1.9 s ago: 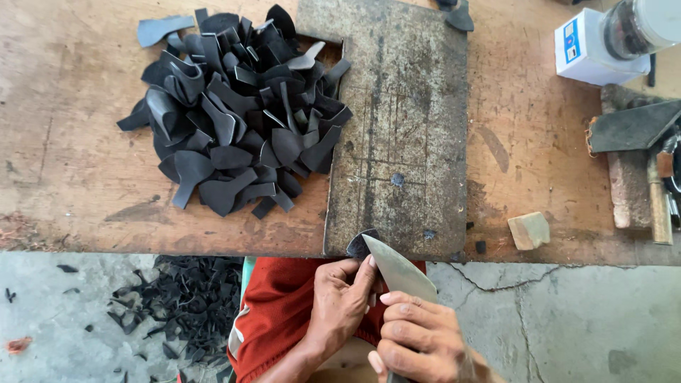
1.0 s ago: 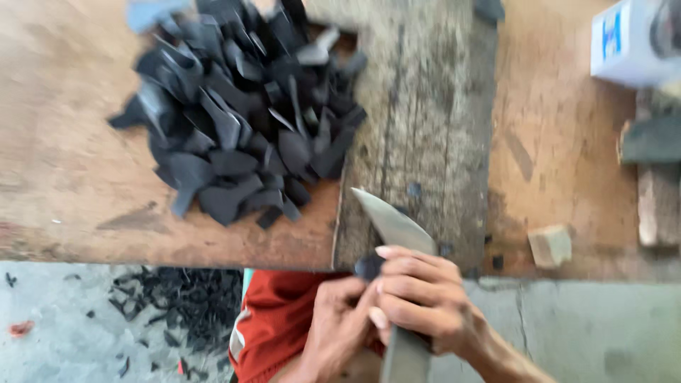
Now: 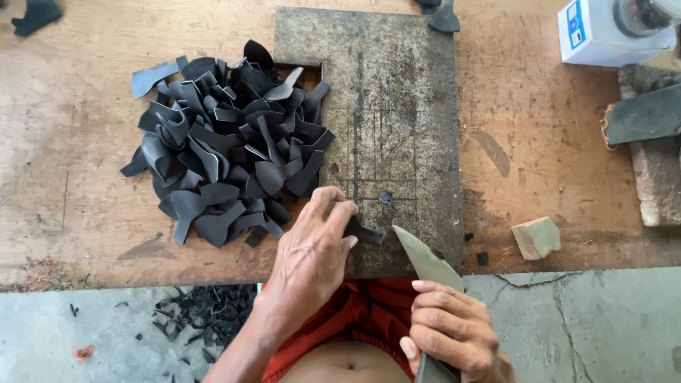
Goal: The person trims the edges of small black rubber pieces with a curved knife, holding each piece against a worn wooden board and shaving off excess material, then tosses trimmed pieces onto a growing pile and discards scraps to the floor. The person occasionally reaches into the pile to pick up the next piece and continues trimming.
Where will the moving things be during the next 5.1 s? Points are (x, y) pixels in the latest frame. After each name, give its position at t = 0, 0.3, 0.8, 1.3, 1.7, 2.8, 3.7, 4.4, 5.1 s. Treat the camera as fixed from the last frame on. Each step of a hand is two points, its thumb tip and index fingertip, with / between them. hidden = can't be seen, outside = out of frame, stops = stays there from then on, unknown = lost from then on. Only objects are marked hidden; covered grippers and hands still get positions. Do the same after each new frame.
curved knife with red-wrapped handle: (442, 304) (437, 301) (423, 336) (421, 333) (412, 326) (394, 309) (401, 275) (450, 286) (507, 294)
paddle-shaped black rubber piece: (359, 229) (349, 231) (364, 273) (370, 267) (373, 270) (371, 283) (366, 284) (393, 208) (435, 40)
left hand: (352, 239)/(351, 208) (350, 243)/(341, 228) (361, 277)/(373, 293) (373, 272)/(382, 293) (379, 274)/(382, 299) (377, 286)/(388, 299) (371, 292)/(379, 307) (407, 207)/(405, 215) (413, 217)/(408, 168)
right hand: (404, 327)/(416, 332) (400, 325)/(413, 330) (380, 382)/(405, 378) (376, 372)/(394, 370) (377, 365)/(391, 366) (361, 360)/(373, 352) (363, 319)/(380, 308) (419, 314)/(425, 308) (443, 323)/(467, 326)

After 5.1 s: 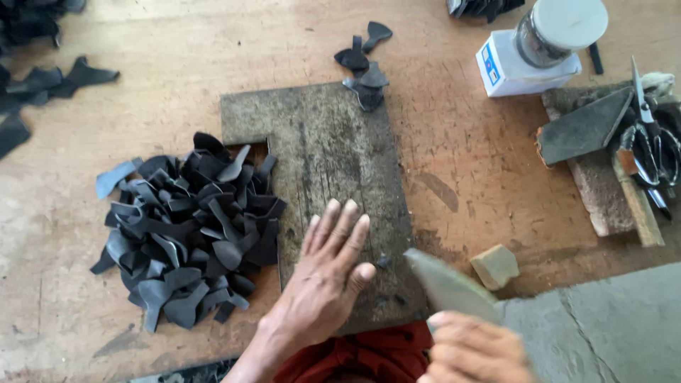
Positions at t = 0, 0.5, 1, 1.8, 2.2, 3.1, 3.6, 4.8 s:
curved knife with red-wrapped handle: (471, 328) (495, 322) (427, 317) (555, 361) (509, 329) (586, 374) (587, 369) (585, 339)
paddle-shaped black rubber piece: (263, 245) (263, 245) (260, 226) (365, 256) stops
left hand: (373, 263)/(365, 215) (470, 344)/(482, 328) (265, 255)/(275, 224) (466, 311)/(446, 261) (466, 305)/(453, 256) (465, 298)/(462, 252) (465, 301)/(467, 255) (438, 334)/(466, 290)
right hand: (415, 367)/(439, 367) (454, 354)/(457, 359) (374, 362)/(400, 363) (500, 372)/(520, 375) (472, 356)/(492, 356) (638, 341)/(619, 353) (647, 333)/(629, 342) (655, 342)/(618, 345)

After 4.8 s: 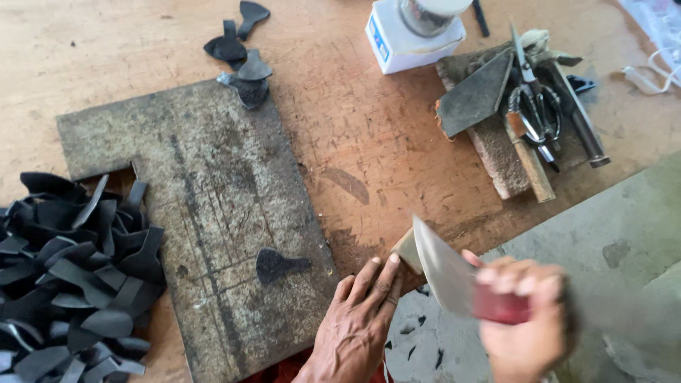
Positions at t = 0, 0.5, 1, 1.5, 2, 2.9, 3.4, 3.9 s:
curved knife with red-wrapped handle: (498, 298) (488, 248) (476, 243) (370, 335) (335, 379) outside (303, 381) (287, 372)
paddle-shaped black rubber piece: (278, 265) (278, 265) (272, 258) (281, 333) (276, 328) (275, 328) (277, 340) (269, 350)
left hand: (375, 320)/(395, 271) (390, 322)/(406, 293) (277, 267)/(258, 246) (281, 340)/(297, 339) (278, 332)/(299, 332) (288, 326)/(304, 349) (293, 330)/(307, 348) (283, 340)/(301, 342)
right hand: (552, 289)/(525, 297) (530, 229)/(512, 233) (517, 229)/(510, 216) outside/(355, 378) outside outside outside outside

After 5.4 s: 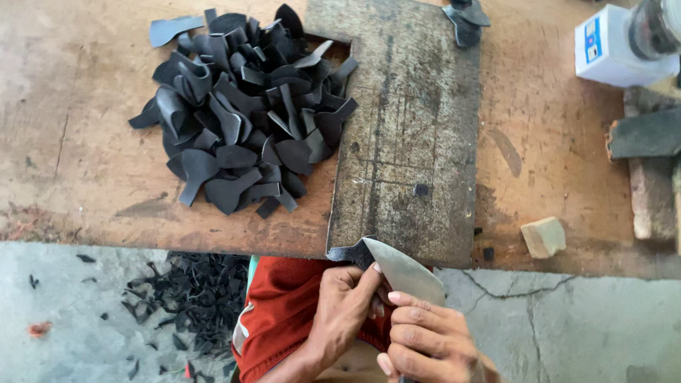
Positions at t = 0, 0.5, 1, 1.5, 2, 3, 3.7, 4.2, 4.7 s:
curved knife with red-wrapped handle: (419, 309) (418, 307) (418, 313) (405, 302) (427, 255) (416, 307) (410, 307) (406, 304) (385, 282)
left hand: (375, 262)/(382, 294) (373, 261)/(382, 291) (374, 257)/(387, 286) (379, 267)/(391, 282) (374, 263)/(392, 283) (358, 256)/(369, 278) (365, 256)/(370, 285) (369, 256)/(372, 286) (370, 270)/(371, 293)
right hand: (378, 345)/(398, 350) (380, 344)/(396, 350) (378, 348)/(396, 352) (365, 341)/(381, 341) (383, 295)/(399, 283) (370, 343)/(389, 348) (368, 345)/(386, 348) (369, 343)/(384, 345) (348, 328)/(363, 325)

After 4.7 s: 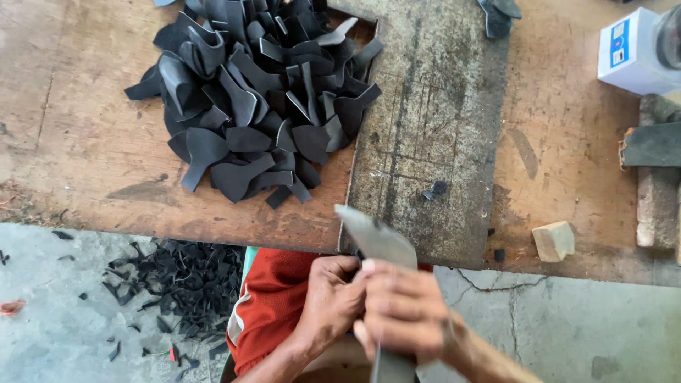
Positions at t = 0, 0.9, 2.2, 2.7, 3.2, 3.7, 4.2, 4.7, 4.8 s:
curved knife with red-wrapped handle: (395, 279) (428, 313) (459, 294) (510, 300) (539, 264) (499, 247) (484, 275) (435, 322) (432, 321)
paddle-shaped black rubber piece: (361, 255) (368, 247) (494, 34) stops
paddle-shaped black rubber piece: hidden hidden hidden hidden hidden (359, 115) (388, 283) (371, 256) (374, 255)
left hand: (372, 263)/(371, 286) (376, 260)/(374, 292) (440, 202)/(473, 210) (396, 183)/(414, 175) (386, 176)/(415, 147) (359, 122)/(353, 111) (396, 290)/(400, 296) (378, 254)/(386, 272) (378, 252)/(387, 272)
right hand: (355, 325)/(371, 323) (384, 357)/(404, 359) (412, 324)/(433, 323) (459, 320)/(471, 326) (483, 287)/(496, 292) (450, 270)/(457, 276) (433, 294)/(450, 298) (387, 356)/(408, 358) (387, 354)/(406, 356)

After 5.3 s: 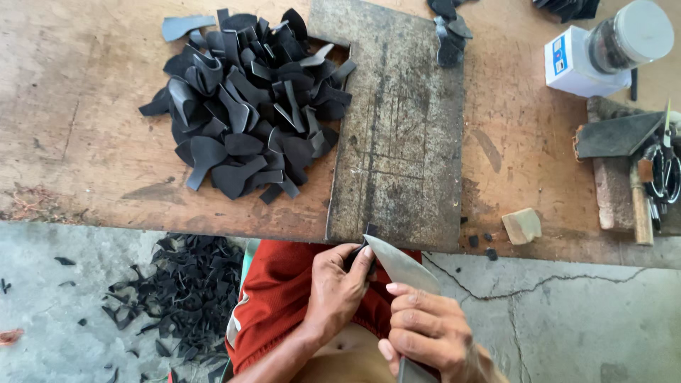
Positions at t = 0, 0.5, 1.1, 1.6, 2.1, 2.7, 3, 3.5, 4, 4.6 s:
curved knife with red-wrapped handle: (417, 303) (398, 294) (405, 300) (389, 296) (397, 304) (374, 286) (381, 294) (397, 301) (378, 294) (398, 306)
paddle-shaped black rubber piece: (362, 250) (363, 257) (361, 258) (354, 269) (354, 267) (351, 271) (349, 270) (354, 269) (343, 275) (349, 265)
left hand: (370, 246)/(377, 261) (373, 257)/(381, 267) (363, 256)/(374, 268) (369, 268)/(377, 277) (363, 265)/(373, 280) (372, 279)/(375, 285) (364, 267)/(373, 276) (369, 269)/(376, 283) (357, 277)/(364, 287) (359, 259)/(369, 268)
right hand: (380, 334)/(394, 339) (360, 338)/(380, 332) (367, 333)/(382, 337) (347, 339)/(367, 334) (353, 342)/(374, 340) (332, 332)/(342, 323) (341, 330)/(360, 327) (351, 339)/(371, 335) (334, 339)/(352, 331) (354, 349)/(370, 343)

